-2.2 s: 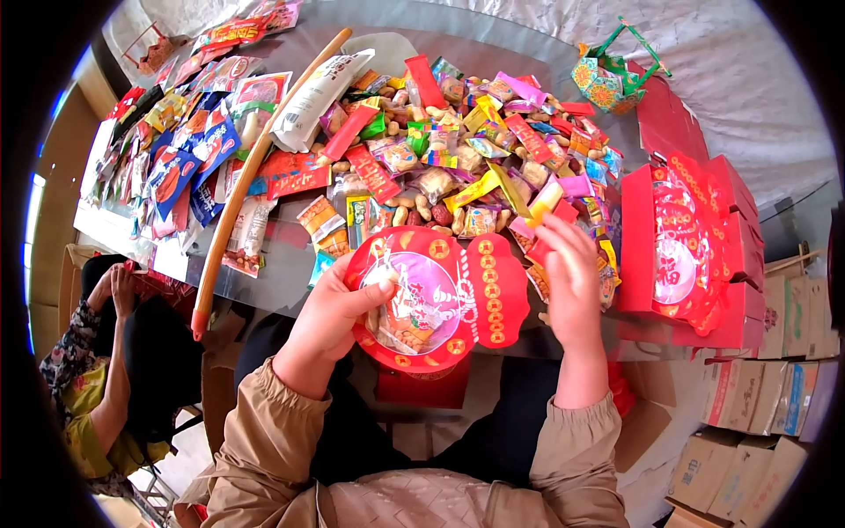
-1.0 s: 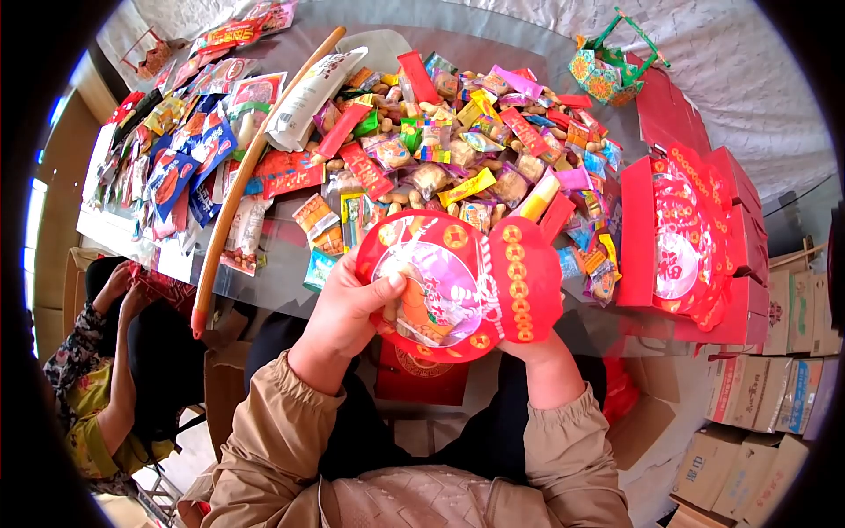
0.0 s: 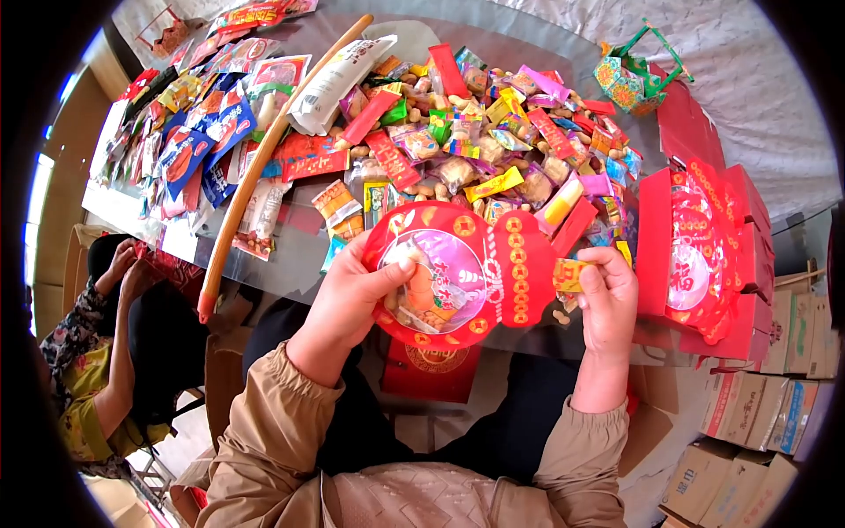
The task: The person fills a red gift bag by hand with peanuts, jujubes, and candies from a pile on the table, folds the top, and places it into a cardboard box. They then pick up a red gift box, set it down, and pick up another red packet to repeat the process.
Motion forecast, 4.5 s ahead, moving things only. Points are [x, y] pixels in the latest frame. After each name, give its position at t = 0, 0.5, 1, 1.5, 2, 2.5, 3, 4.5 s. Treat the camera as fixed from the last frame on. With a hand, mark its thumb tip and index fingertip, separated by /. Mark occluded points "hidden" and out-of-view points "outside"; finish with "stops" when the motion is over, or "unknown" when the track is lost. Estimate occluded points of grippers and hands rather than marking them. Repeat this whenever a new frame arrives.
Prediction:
red pouch-shaped gift bag with clear window: [457, 275] [475, 283] [475, 273] [479, 280] [475, 316] [458, 341] [455, 358] [427, 239]
orange-yellow snack packet: [562, 275] [475, 285] [472, 272] [462, 266] hidden hidden hidden hidden
yellow-edged green snack packet: [376, 205] [376, 205] [376, 205] [376, 205] [376, 205] [376, 205] [376, 205] [569, 175]
left hand: [411, 261]/[416, 236] [452, 275]/[447, 243] [448, 266]/[441, 238] [456, 281]/[454, 252] [451, 312]/[455, 278] [443, 340]/[459, 305] [443, 360]/[450, 333] [387, 237]/[387, 209]
right hand: [582, 265]/[579, 254] [544, 270]/[552, 269] [588, 268]/[545, 260] [556, 280]/[530, 261] [607, 236]/[578, 231] [497, 228]/[494, 214] [425, 280]/[416, 260] [589, 209]/[603, 191]

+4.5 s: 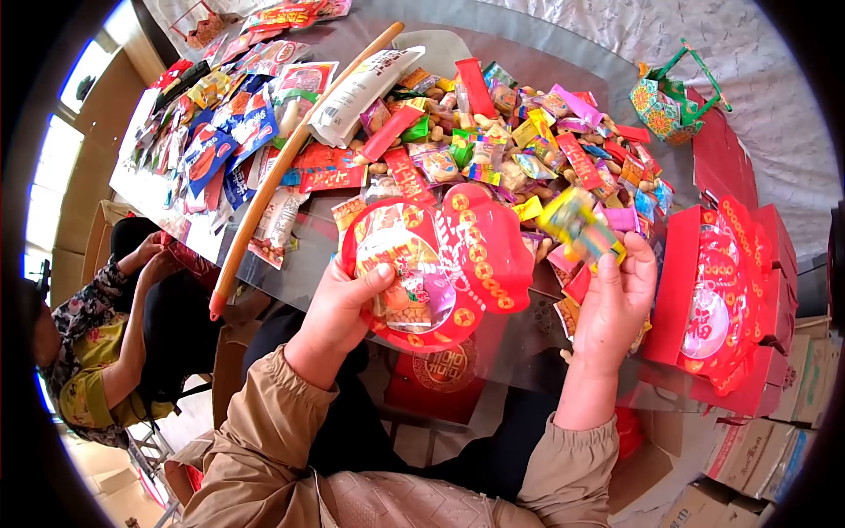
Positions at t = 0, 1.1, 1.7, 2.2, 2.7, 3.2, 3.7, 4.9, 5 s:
red pouch-shaped gift bag with clear window: [433, 271] [454, 284] [452, 286] [454, 286] [455, 279] [453, 276] [459, 285] stops
yellow-edged green snack packet: [580, 227] [468, 296] [468, 287] [469, 283] [466, 269] [460, 265] [464, 283] hidden hidden
left hand: [391, 266]/[396, 235] [424, 270]/[426, 256] [426, 276]/[430, 256] [427, 276]/[432, 255] [420, 271]/[426, 253] [416, 266]/[419, 253] [424, 273]/[429, 252] stops
right hand: [606, 254]/[624, 234] [541, 278]/[541, 270] [537, 276]/[540, 271] [538, 278]/[539, 275] [550, 268]/[539, 258] [548, 266]/[530, 267] [559, 259]/[556, 290] [540, 268]/[534, 296] [538, 271]/[530, 295]

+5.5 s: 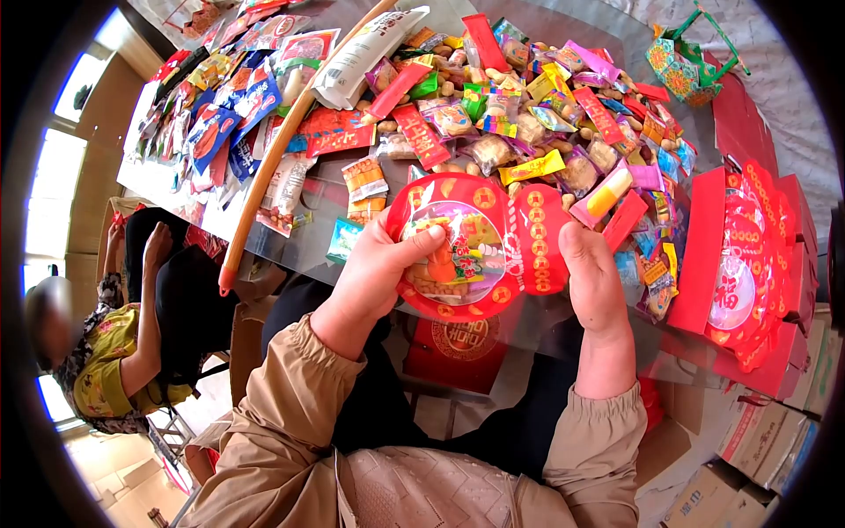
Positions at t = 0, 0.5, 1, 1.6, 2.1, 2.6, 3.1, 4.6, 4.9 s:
red pouch-shaped gift bag with clear window: [475, 244] [476, 245] [477, 247] [476, 245] [476, 243] [511, 246] [643, 369] [607, 375] [616, 378]
left hand: [440, 230]/[446, 208] [438, 232]/[443, 209] [442, 232]/[447, 209] [440, 228]/[445, 215] [434, 226]/[439, 206] [470, 234]/[472, 201] [440, 267]/[438, 235] [520, 306]/[502, 321] [526, 311]/[507, 323]
right hand: [564, 220]/[566, 267] [562, 227]/[533, 249] [558, 231]/[521, 232] [549, 239]/[528, 240] [535, 252]/[540, 220] [552, 234]/[546, 216] [656, 375]/[673, 335] [604, 379]/[606, 376] [611, 390]/[608, 389]

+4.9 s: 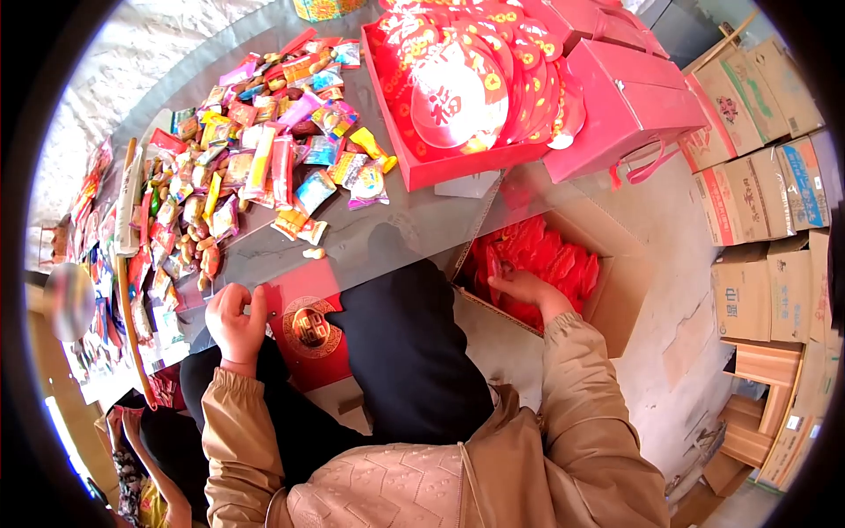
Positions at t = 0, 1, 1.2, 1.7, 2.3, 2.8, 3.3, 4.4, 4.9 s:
red gift bag with orange fruit print: hidden hidden hidden hidden hidden hidden hidden [394, 76] [423, 87]
left hand: [256, 289]/[245, 307] [203, 318]/[159, 306] [193, 297]/[152, 280] [188, 294]/[143, 286] [170, 305]/[152, 293] [160, 307]/[154, 297] [157, 282]/[144, 278] [298, 318]/[272, 250] [299, 318]/[276, 251]
right hand: [490, 283]/[500, 283] [299, 239]/[294, 179] [284, 207]/[283, 155] [281, 223]/[268, 174] [280, 223]/[263, 178] [283, 214]/[268, 175] [283, 211]/[271, 172] [386, 136]/[416, 82] [451, 124]/[481, 98]

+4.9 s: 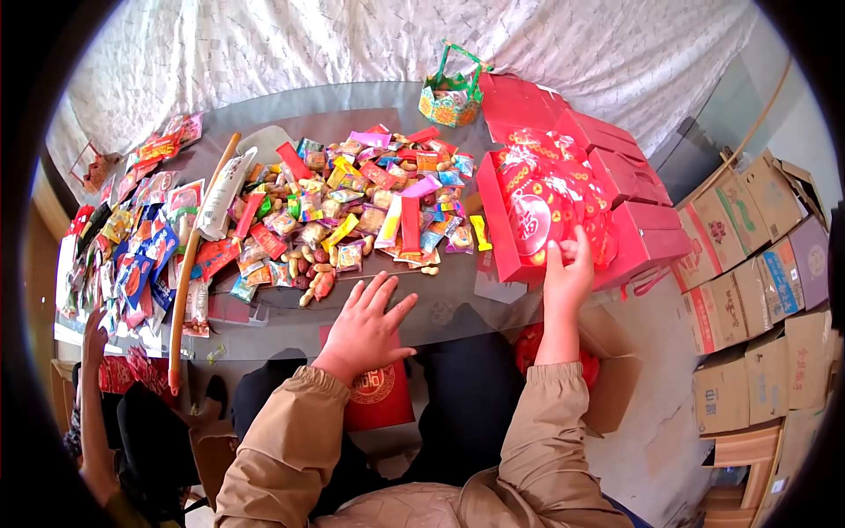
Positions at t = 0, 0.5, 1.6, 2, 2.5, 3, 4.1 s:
red gift bag with orange fruit print: [541, 218] [382, 279] [324, 355] [319, 364] [329, 384] [330, 348] [334, 301]
left hand: [413, 350]/[417, 294] [317, 271]/[375, 249] [313, 352]/[366, 282] [324, 372]/[367, 291] [359, 388]/[380, 328] [291, 347]/[299, 312] [286, 314]/[271, 310]
right hand: [554, 245]/[571, 232] [386, 351]/[391, 345] [356, 393]/[363, 342] [363, 393]/[374, 332] [351, 398]/[353, 376] [378, 347]/[368, 338] [405, 317]/[389, 298]

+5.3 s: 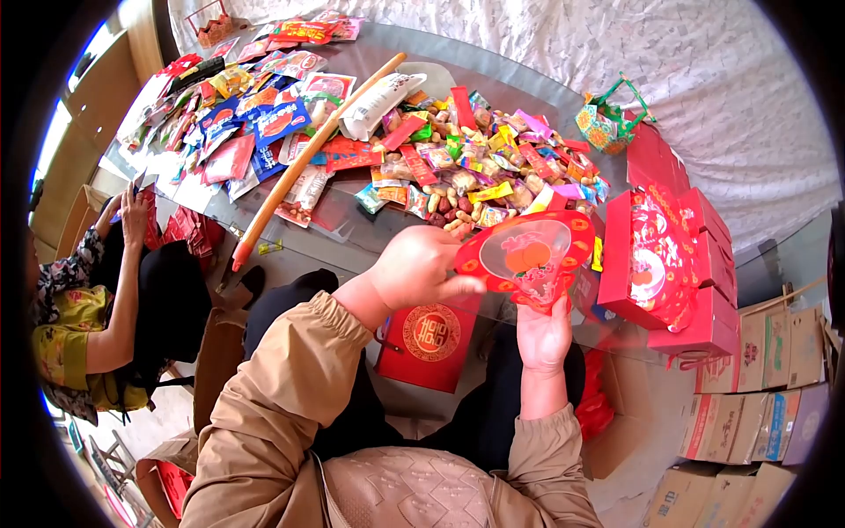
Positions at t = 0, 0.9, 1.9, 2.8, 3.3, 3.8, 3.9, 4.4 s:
red gift bag with orange fruit print: [526, 257] [525, 257] [503, 257] [476, 274] [442, 348] [438, 364] [441, 361] [424, 352]
left hand: [472, 285]/[466, 263] [477, 275]/[465, 274] [452, 243]/[432, 255] [442, 242]/[432, 246] [471, 363]/[475, 324] [444, 385]/[465, 365] [446, 381]/[465, 360] [410, 367]/[439, 327]
right hand: [566, 298]/[554, 262] [566, 297]/[551, 264] [550, 293]/[540, 267] [523, 296]/[513, 282] [466, 359]/[459, 345] [463, 375]/[461, 368] [468, 373]/[467, 368] [472, 312]/[474, 296]

